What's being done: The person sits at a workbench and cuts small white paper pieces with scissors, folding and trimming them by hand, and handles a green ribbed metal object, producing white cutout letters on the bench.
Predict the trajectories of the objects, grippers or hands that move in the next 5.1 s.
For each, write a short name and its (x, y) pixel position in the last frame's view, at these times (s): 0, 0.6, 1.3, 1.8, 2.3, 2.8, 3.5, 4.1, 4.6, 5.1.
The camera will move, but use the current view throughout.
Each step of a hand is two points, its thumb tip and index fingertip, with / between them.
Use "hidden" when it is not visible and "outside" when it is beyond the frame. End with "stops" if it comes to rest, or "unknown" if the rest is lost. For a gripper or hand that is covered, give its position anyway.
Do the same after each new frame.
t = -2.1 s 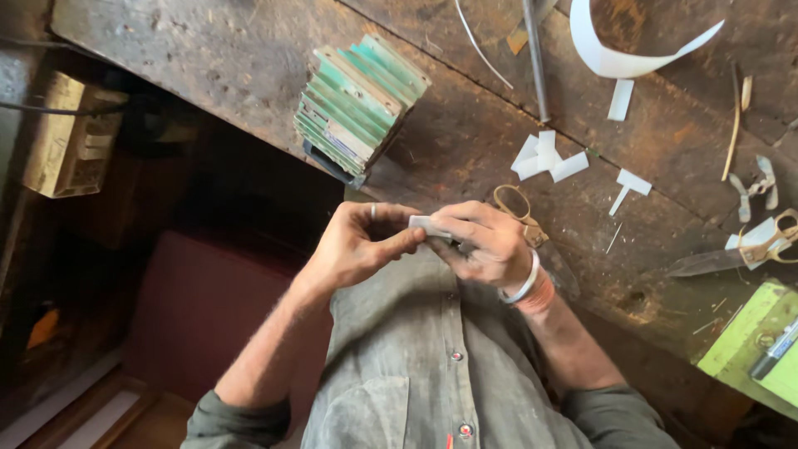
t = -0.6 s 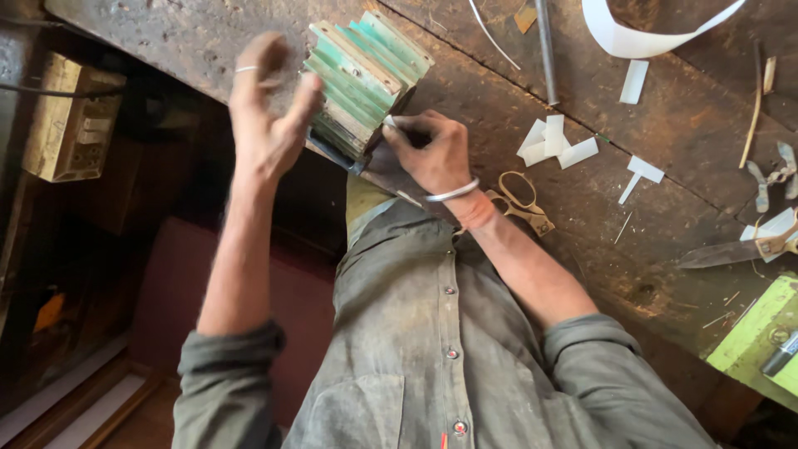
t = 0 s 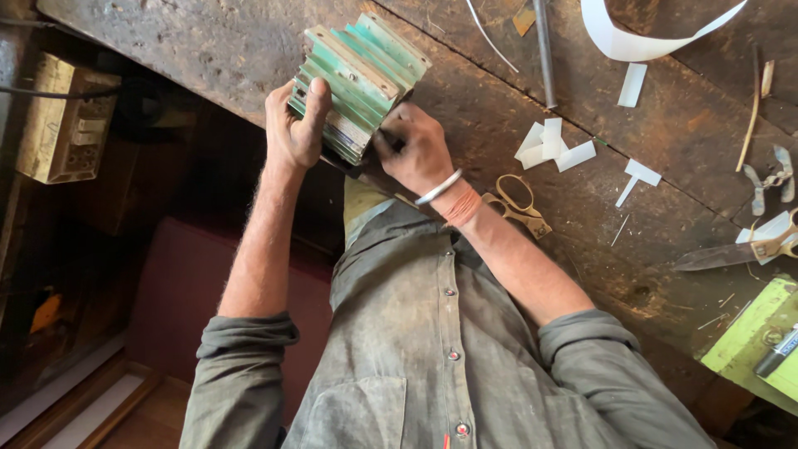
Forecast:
green ribbed metal motor housing: (357, 89) (362, 85) (366, 84) (363, 82) (359, 84) (357, 82) (353, 83) (341, 73) (357, 76) (374, 72)
small white paper piece: (551, 136) (551, 136) (551, 136) (551, 136) (551, 136) (551, 136) (551, 136) (551, 136) (551, 136) (554, 111)
left hand: (324, 80)/(325, 101) (326, 79)/(329, 96) (331, 76)/(334, 91) (328, 72)/(330, 88) (320, 74)/(323, 90) (320, 71)/(321, 91) (314, 77)/(323, 88) (306, 76)/(313, 86) (309, 65)/(320, 54) (350, 174)/(370, 167)
right hand: (373, 130)/(379, 128) (380, 128)/(384, 118) (382, 127)/(393, 111) (379, 119)/(382, 108) (374, 119)/(377, 109) (369, 129)/(370, 120) (374, 112)/(375, 127) (364, 101)/(362, 126) (543, 139)/(548, 104) (549, 144)/(561, 101)

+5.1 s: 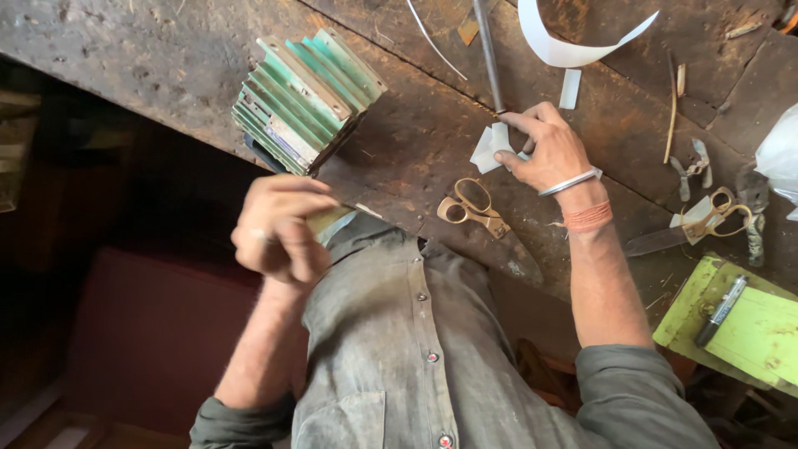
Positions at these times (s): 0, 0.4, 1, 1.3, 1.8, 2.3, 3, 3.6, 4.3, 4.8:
brass-handled scissors: (494, 223) (494, 223) (494, 223) (494, 223) (494, 223) (494, 223) (494, 223) (500, 203) (462, 147) (458, 119)
small white paper piece: (501, 138) (507, 171) (435, 234) (417, 245) (410, 247) (426, 271) (413, 274) (401, 151) (417, 141) (415, 134)
left hand: (295, 218)/(318, 205) (427, 221)/(425, 204) (420, 232)/(434, 228) (429, 251)/(431, 235) (424, 240)/(428, 230) (450, 280)/(452, 258) (429, 256)/(430, 257) (420, 176)/(418, 166) (469, 221)/(434, 156) (469, 208)/(440, 142)
right hand: (498, 162)/(505, 119) (509, 168)/(513, 152) (443, 234)/(438, 222) (442, 244)/(443, 235) (436, 246)/(438, 240) (458, 270)/(470, 253) (446, 250)/(440, 252) (498, 209)/(499, 200) (459, 155)/(462, 147) (463, 126)/(457, 112)

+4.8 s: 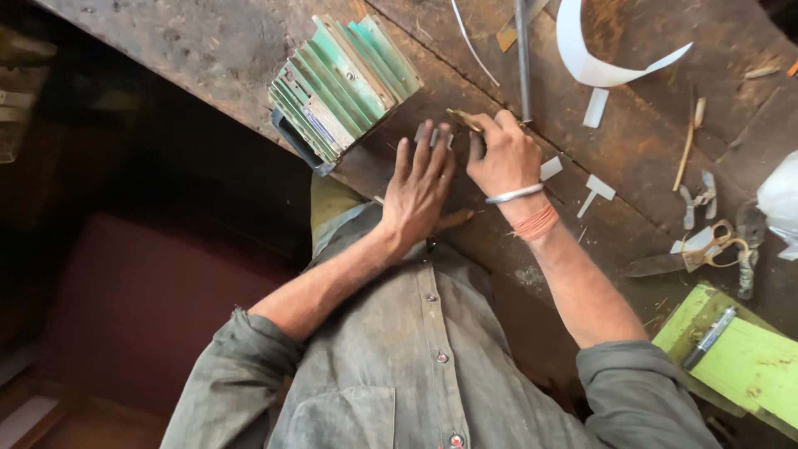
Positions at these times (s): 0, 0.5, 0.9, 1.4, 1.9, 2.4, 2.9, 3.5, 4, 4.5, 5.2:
brass-handled scissors: (474, 126) (497, 136) (473, 134) (445, 141) (497, 156) (498, 185) (499, 195) (500, 211) stops
small white paper piece: (434, 136) (461, 142) (449, 139) (450, 150) (467, 123) (481, 135) (460, 173) (449, 211) (442, 252) (434, 248) (461, 270)
left hand: (468, 217)/(447, 146) (479, 181)/(451, 121) (471, 205)/(448, 144) (469, 214)/(449, 151) (473, 132)/(463, 110) (485, 142)/(486, 118) (451, 174)/(455, 165) (441, 217)/(452, 213) (433, 259)/(441, 256) (427, 257)/(433, 247) (446, 282)/(450, 267)
right hand: (473, 133)/(469, 118) (484, 137)/(498, 114) (464, 135)/(471, 123) (455, 145)/(454, 130) (500, 158)/(506, 125) (488, 173)/(507, 148) (462, 188)/(461, 180) (460, 219)/(454, 211) (447, 263)/(450, 255) (437, 263)/(441, 255) (454, 277)/(465, 267)

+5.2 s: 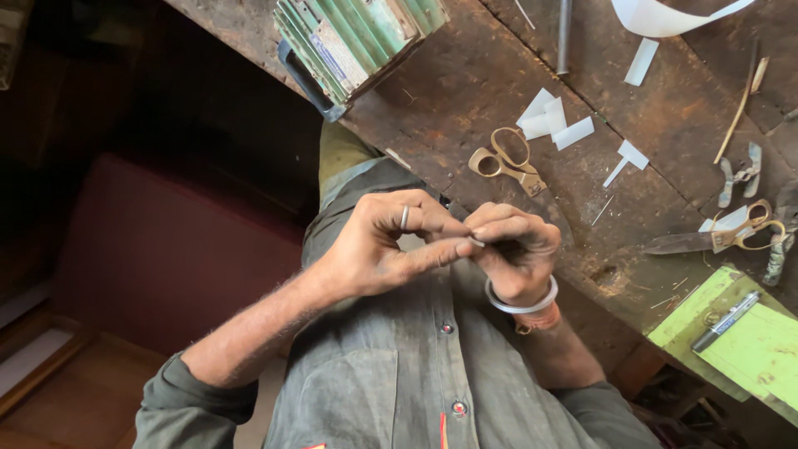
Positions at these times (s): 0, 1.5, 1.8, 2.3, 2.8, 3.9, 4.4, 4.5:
brass-handled scissors: (529, 180) (523, 180) (516, 120) (481, 103) (492, 70) (463, 83) (469, 66) (477, 76)
small white paper piece: (475, 241) (430, 81) (438, 88) (448, 86) (453, 75) (450, 97) (449, 85) (448, 81)
left hand: (459, 252)/(464, 236) (441, 117)/(444, 102) (457, 151)/(452, 97) (474, 167)/(456, 102) (481, 178)/(460, 91) (461, 183)/(453, 102) (451, 162)/(444, 90) (441, 121)/(442, 95)
right hand: (467, 247)/(479, 237) (516, 186)/(527, 162) (497, 117)/(512, 99) (477, 117)/(483, 98) (484, 84)/(492, 68) (461, 100)/(463, 86) (461, 86)/(467, 62) (470, 91)/(477, 61)

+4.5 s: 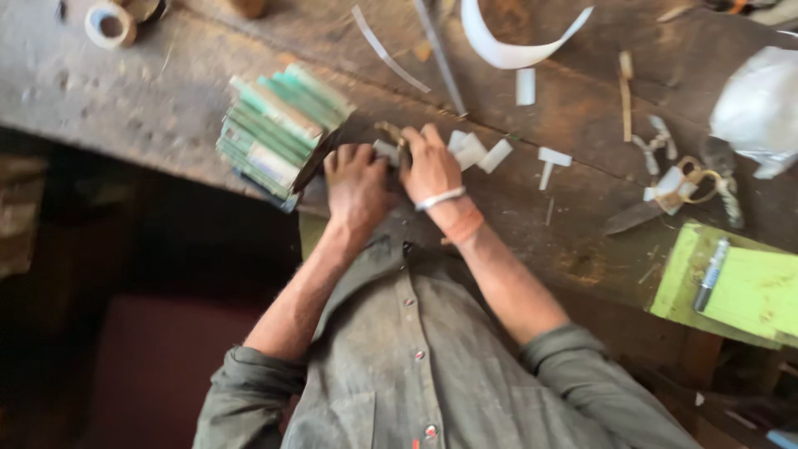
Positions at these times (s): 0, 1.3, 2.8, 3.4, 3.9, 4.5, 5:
brass-handled scissors: (400, 143) (459, 217) stops
small white paper piece: (387, 151) (395, 236) hidden hidden hidden hidden hidden
left hand: (392, 184)/(386, 163) (388, 241)/(394, 231) (246, 116)/(262, 130) (250, 113)/(267, 132) stops
right hand: (404, 154)/(401, 130) (407, 250)/(397, 224) (307, 155)/(310, 146) (307, 155)/(312, 151) (292, 152)/(296, 143) (307, 154)/(309, 146) (309, 154)/(314, 147)

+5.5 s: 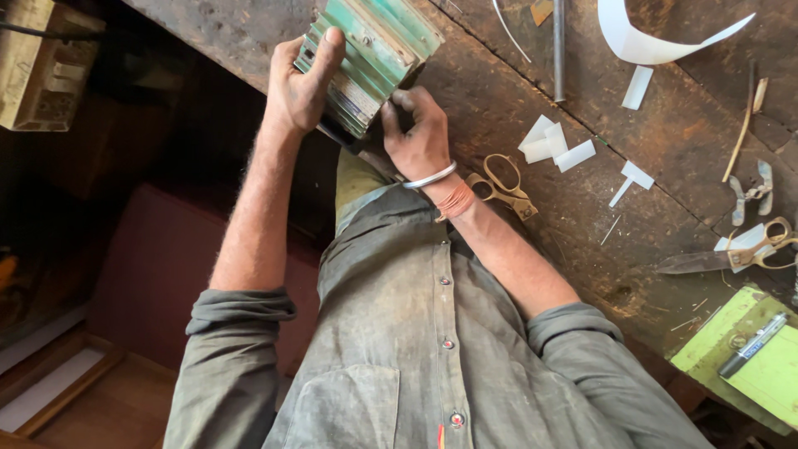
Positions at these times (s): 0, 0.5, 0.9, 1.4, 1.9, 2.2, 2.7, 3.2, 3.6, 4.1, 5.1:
small white paper piece: (555, 140) (555, 140) (555, 140) (555, 140) (555, 140) (573, 136) (557, 177) (474, 241) (479, 259) (461, 286) (504, 291)
left hand: (341, 26)/(345, 61) (338, 28)/(352, 60) (336, 25)/(348, 57) (326, 23)/(342, 51) (317, 24)/outside (296, 119)/(286, 100) (458, 219)/(457, 195) (445, 239)/(447, 240) (451, 241)/(462, 250) (443, 292)/(459, 282) (488, 289)/(492, 282)
right hand: (380, 94)/(385, 87) (368, 111)/(366, 92) (377, 80)/(373, 86) (386, 87)/(384, 92) (550, 128)/(559, 119) (560, 134)/(577, 119) (551, 167)/(549, 164) (453, 249)/(453, 238) (463, 264)/(465, 253) (445, 302)/(455, 299) (495, 289)/(503, 278)

